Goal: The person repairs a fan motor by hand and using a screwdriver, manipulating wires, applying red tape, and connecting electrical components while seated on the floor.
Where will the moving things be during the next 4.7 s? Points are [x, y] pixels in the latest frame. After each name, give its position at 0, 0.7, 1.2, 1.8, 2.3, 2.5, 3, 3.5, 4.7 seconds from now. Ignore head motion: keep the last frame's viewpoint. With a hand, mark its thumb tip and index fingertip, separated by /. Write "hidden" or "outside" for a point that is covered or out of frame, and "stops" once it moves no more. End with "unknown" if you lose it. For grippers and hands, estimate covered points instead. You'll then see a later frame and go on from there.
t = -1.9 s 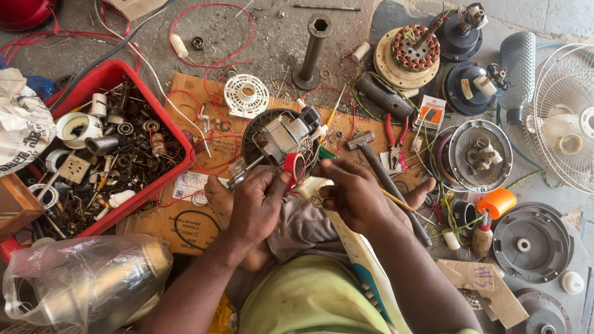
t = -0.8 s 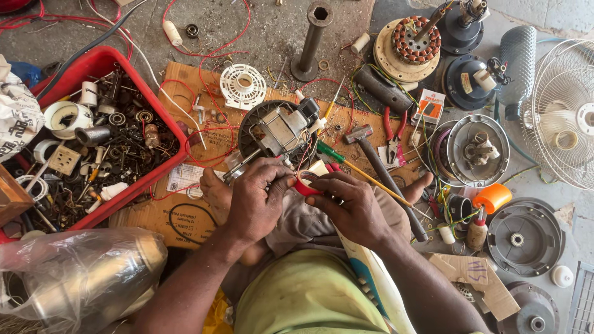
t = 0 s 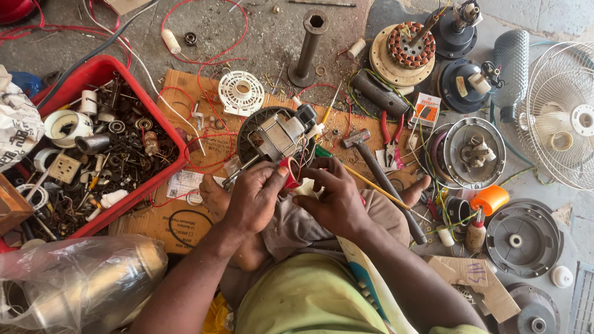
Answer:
red electrical tape roll: [290, 173] [310, 193] [292, 166] [310, 189] [295, 158] [292, 170] [315, 182] [295, 169] [316, 174]
bundle of thin motor wires: [283, 164] [294, 173] [283, 168] [296, 173] [285, 164] [285, 160] [295, 171] [286, 159] [294, 163]
left hand: [285, 170]/[286, 182] [294, 185]/[292, 178] [285, 173]/[283, 184] [293, 183]/[291, 176] [288, 169]/[280, 185] [289, 163]/[283, 183] [293, 182]/[295, 174] [289, 159]/[282, 186] [293, 169]/[282, 182]
right hand: [302, 201]/[301, 178] [314, 209]/[317, 197] [316, 177]/[319, 159] [313, 206]/[310, 185] [323, 168]/[322, 151] [295, 195]/[304, 172] [316, 194]/[317, 178] [307, 191]/[309, 169] [311, 185]/[308, 177]

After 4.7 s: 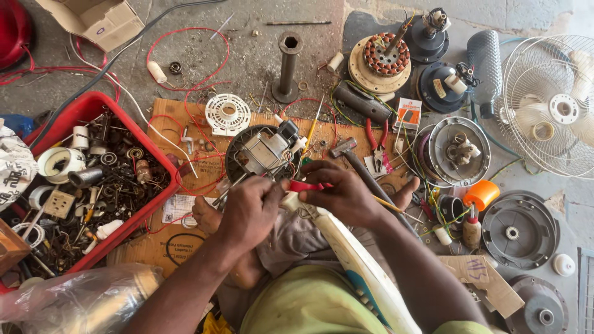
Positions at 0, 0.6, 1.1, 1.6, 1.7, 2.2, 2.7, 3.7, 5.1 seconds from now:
red electrical tape roll: [303, 186] [302, 185] [297, 188] [301, 192] [299, 193] [352, 219] [392, 239] [383, 241] [383, 241]
bundle of thin motor wires: [283, 178] [286, 171] [286, 173] [284, 167] [283, 166] [292, 172] [291, 173] [287, 162] [288, 166]
left hand: [282, 183]/[274, 197] [283, 194]/[282, 178] [281, 180]/[282, 176] [282, 167]/[284, 164] [282, 165]/[282, 166] [299, 169]/[296, 172] [285, 182]/[283, 166] [286, 171]/[285, 161] [283, 179]/[279, 169]
right hand: [301, 198]/[299, 190] [303, 199]/[305, 195] [288, 187]/[280, 178] [285, 176]/[283, 171] [285, 174]/[286, 169] [341, 236]/[331, 225] [377, 236]/[387, 211] [294, 171]/[292, 159] [295, 179]/[291, 171]

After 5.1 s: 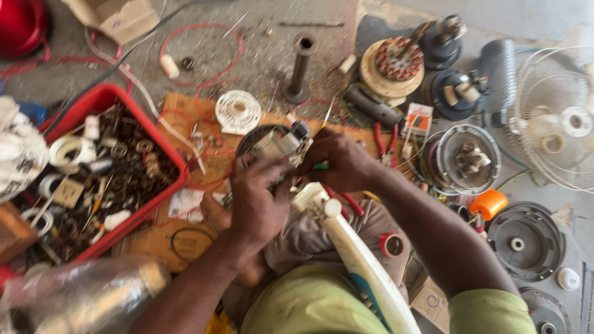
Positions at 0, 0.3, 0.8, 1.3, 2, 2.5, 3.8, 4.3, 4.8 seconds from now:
bundle of thin motor wires: [297, 165] [291, 168] [299, 172] [303, 169] [296, 170] [305, 170] [302, 171] [306, 181] [304, 175]
left hand: [291, 178]/[288, 168] [242, 178]/[240, 169] [294, 185]/[293, 175] [300, 181]/[294, 164] [279, 174]/[273, 160] [301, 182]/[302, 161] [313, 188]/[313, 179] [320, 202]/[319, 196] [319, 195]/[317, 191]
right hand: [303, 178]/[300, 171] [338, 161]/[334, 154] [306, 184]/[302, 176] [319, 176]/[319, 167] [320, 180]/[324, 167] [320, 181]/[330, 166] [328, 190]/[329, 182] [329, 208]/[330, 199] [336, 206]/[344, 185]

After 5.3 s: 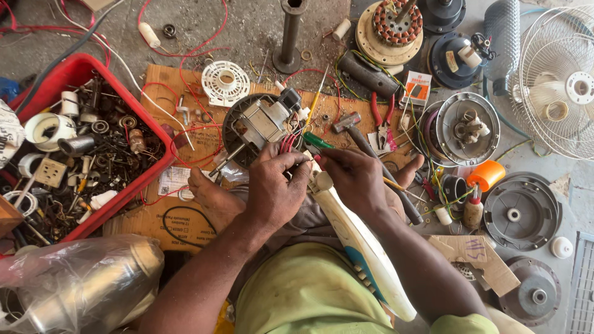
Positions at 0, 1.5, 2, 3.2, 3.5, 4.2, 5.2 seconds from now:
left hand: [308, 164]/[305, 160] [314, 156]/[317, 153] [317, 156]/[319, 154] [311, 159]/[313, 154] [309, 161]/[309, 156] [307, 160]/[309, 156] [286, 153]/[290, 142]
right hand: [325, 163]/[325, 153] [320, 161]/[336, 150] [323, 169]/[327, 156] [318, 163]/[321, 157] [319, 180]/[327, 158] [318, 167]/[315, 166] [323, 156]/[320, 163]

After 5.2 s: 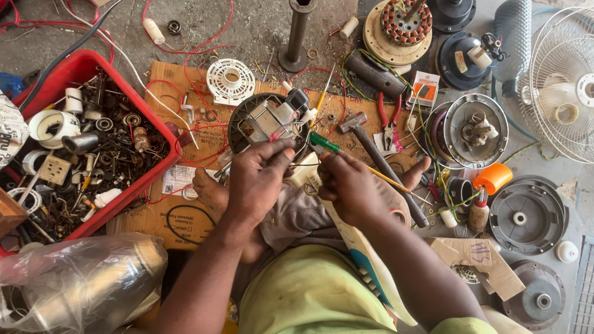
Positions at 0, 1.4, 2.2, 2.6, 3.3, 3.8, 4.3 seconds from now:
red electrical tape roll: [397, 218] [397, 218] [397, 218] [397, 218] [393, 222] [303, 162] [303, 162]
bundle of thin motor wires: [299, 158] [297, 153] [278, 143] [277, 144] [279, 160] [287, 139] [288, 138]
left hand: [291, 152]/[295, 142] [302, 172]/[303, 165] [265, 155]/[268, 143] [280, 163]/[279, 150] [279, 167]/[281, 160] [287, 158]/[289, 142] [291, 153]/[297, 143]
right hand: [328, 155]/[325, 163] [330, 173]/[318, 168] [295, 156]/[292, 159] [295, 148]/[295, 149] [390, 237]/[393, 226] [308, 176]/[307, 169] [311, 178]/[308, 169]

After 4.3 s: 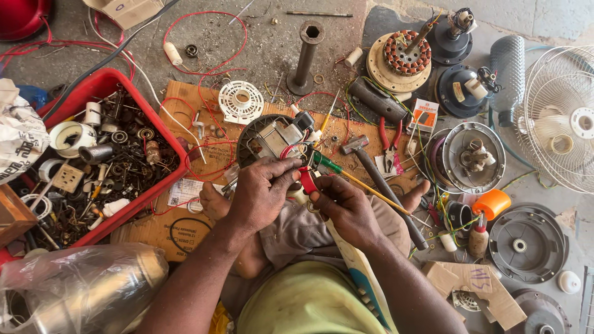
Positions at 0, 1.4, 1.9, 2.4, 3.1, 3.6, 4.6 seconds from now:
red electrical tape roll: [307, 181] [282, 165] [283, 185] [293, 202] [293, 186] [307, 204] [301, 178]
bundle of thin motor wires: [294, 158] [269, 160] [265, 168] [264, 171] [279, 170] [283, 178] [285, 181]
left hand: [297, 173]/[302, 163] [270, 169]/[264, 183] [268, 184]/[267, 175] [265, 184]/[265, 178] [277, 174]/[280, 179] [291, 193]/[290, 187] [303, 198]/[290, 204]
right hand: [314, 197]/[311, 188] [285, 195]/[296, 166] [283, 202]/[284, 184] [282, 216]/[284, 193] [290, 210]/[297, 190] [310, 221]/[311, 205] [306, 179]/[304, 166]

